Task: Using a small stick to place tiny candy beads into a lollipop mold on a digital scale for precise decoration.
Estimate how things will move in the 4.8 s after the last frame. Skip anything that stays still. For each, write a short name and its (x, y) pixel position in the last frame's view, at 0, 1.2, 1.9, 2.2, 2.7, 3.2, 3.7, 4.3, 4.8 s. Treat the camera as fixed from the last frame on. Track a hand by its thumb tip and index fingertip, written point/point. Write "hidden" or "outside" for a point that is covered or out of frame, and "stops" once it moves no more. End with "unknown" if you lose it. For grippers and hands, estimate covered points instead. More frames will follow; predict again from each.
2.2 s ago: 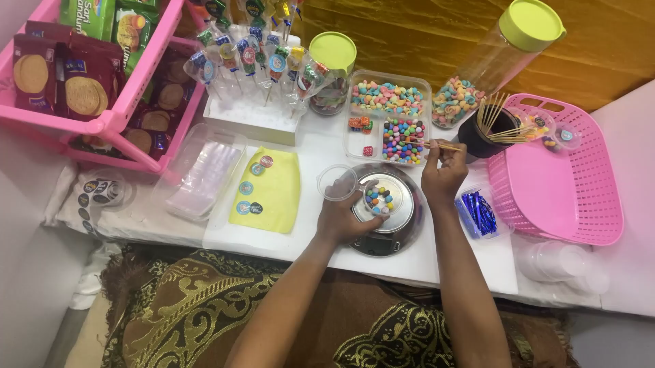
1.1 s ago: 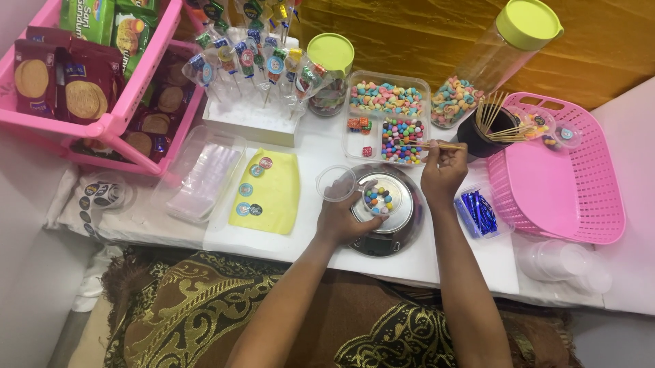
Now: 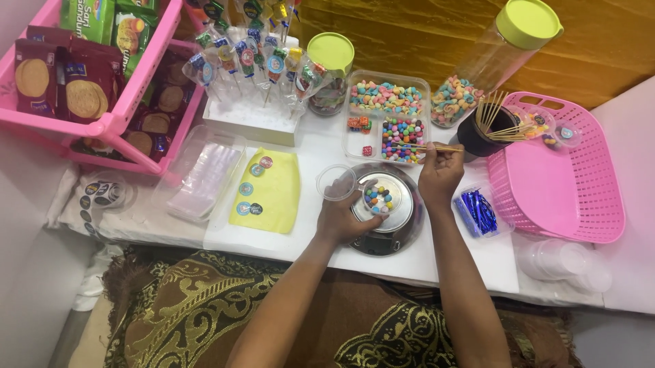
pair of wooden skewers: (430, 147) (442, 192) (435, 204) (457, 160) (436, 133) (442, 133) (449, 190) (433, 202) (462, 156)
right hand: (431, 143)/(436, 149) (450, 188)/(456, 193) (436, 201)/(444, 206) (454, 156)/(463, 160) (432, 128)/(437, 133) (441, 129)/(447, 134) (460, 184)/(466, 188) (428, 200)/(437, 202) (463, 153)/(469, 156)

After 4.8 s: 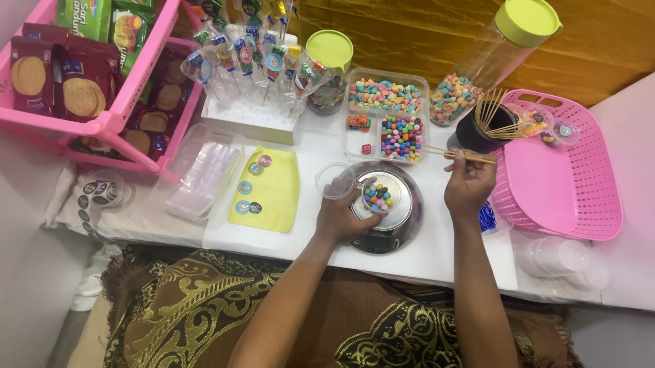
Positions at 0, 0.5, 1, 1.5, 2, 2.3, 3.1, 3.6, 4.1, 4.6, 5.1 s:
pair of wooden skewers: (460, 154) (447, 134) (444, 133) (454, 139) (438, 200) (425, 204) (452, 140) (437, 131) (437, 131) (436, 196) (423, 202)
right hand: (461, 152)/(467, 155) (447, 133)/(452, 136) (446, 130)/(450, 134) (460, 135)/(465, 141) (441, 194)/(448, 198) (426, 203)/(433, 209) (449, 136)/(455, 139) (434, 127)/(437, 131) (437, 126)/(440, 132) (441, 194)/(448, 197) (423, 201)/(431, 204)

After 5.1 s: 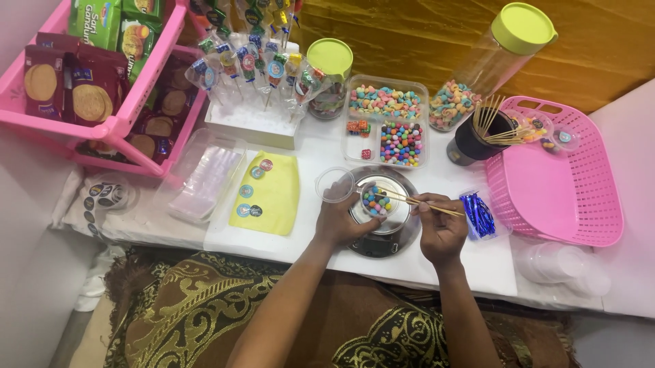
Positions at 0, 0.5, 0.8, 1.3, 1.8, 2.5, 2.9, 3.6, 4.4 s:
pair of wooden skewers: (422, 203) (463, 159) (445, 147) (454, 147) (437, 197) (452, 191) (441, 150) (433, 147) (446, 161)
right hand: (422, 203)/(430, 206) (464, 158)/(470, 160) (445, 143)/(449, 147) (457, 143)/(461, 147) (439, 193)/(447, 199) (457, 190)/(463, 195) (442, 149)/(446, 153) (429, 143)/(431, 147) (442, 157)/(448, 162)

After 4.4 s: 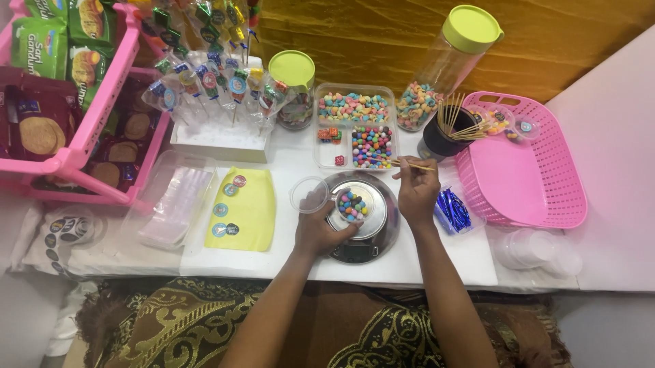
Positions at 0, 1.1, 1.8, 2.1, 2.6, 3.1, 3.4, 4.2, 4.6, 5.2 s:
pair of wooden skewers: (407, 164) (402, 158) (399, 157) (407, 161) (407, 165) (404, 165) (419, 173) (389, 213) (409, 179) (401, 170)
right hand: (404, 160)/(410, 164) (401, 156)/(407, 159) (400, 154)/(405, 159) (411, 157)/(417, 162) (410, 161)/(415, 164) (407, 161)/(411, 164) (422, 169)/(428, 173) (392, 214)/(399, 218) (409, 176)/(413, 181) (398, 167)/(403, 170)

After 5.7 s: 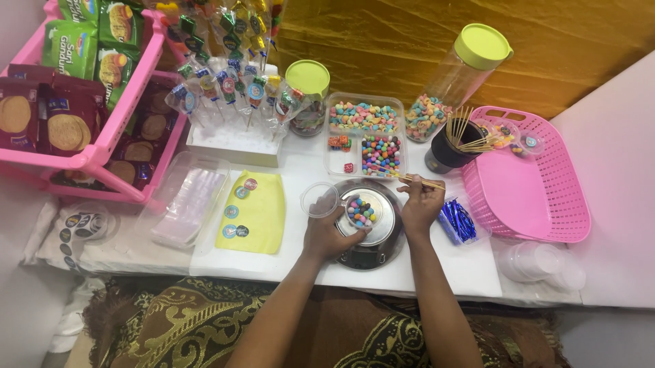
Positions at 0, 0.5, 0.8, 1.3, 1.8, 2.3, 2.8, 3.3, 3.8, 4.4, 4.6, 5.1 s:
pair of wooden skewers: (417, 180) (407, 213) (404, 216) (419, 209) (421, 176) (414, 173) (423, 173) (410, 210) (431, 210) (424, 174) stops
right hand: (418, 177)/(423, 181) (411, 211)/(418, 214) (406, 213)/(412, 217) (422, 208)/(427, 211) (420, 174)/(425, 176) (411, 170)/(416, 173) (427, 171)/(432, 173) (412, 209)/(419, 212) (428, 206)/(433, 209) (424, 171)/(428, 175) stops

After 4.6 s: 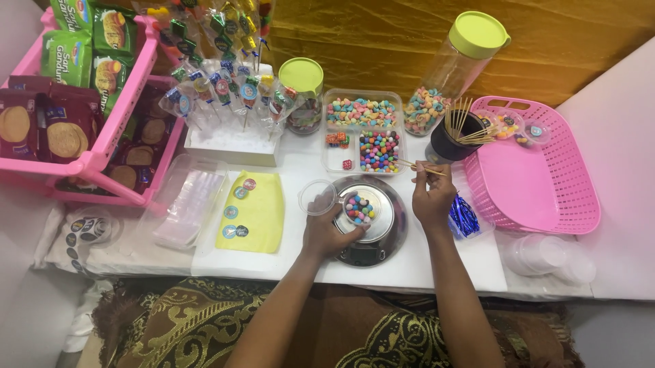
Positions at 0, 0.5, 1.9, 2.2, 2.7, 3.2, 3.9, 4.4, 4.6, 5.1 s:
pair of wooden skewers: (421, 168) (420, 166) (429, 189) (407, 165) (401, 156) (418, 165) (404, 212) (417, 213) (412, 216) (398, 217)
right hand: (421, 164)/(424, 169) (422, 163)/(426, 167) (435, 186)/(441, 190) (405, 162)/(412, 166) (396, 152)/(402, 157) (424, 161)/(430, 167) (404, 211)/(409, 220) (420, 212)/(424, 217) (416, 214)/(422, 220) (397, 216)/(401, 224)

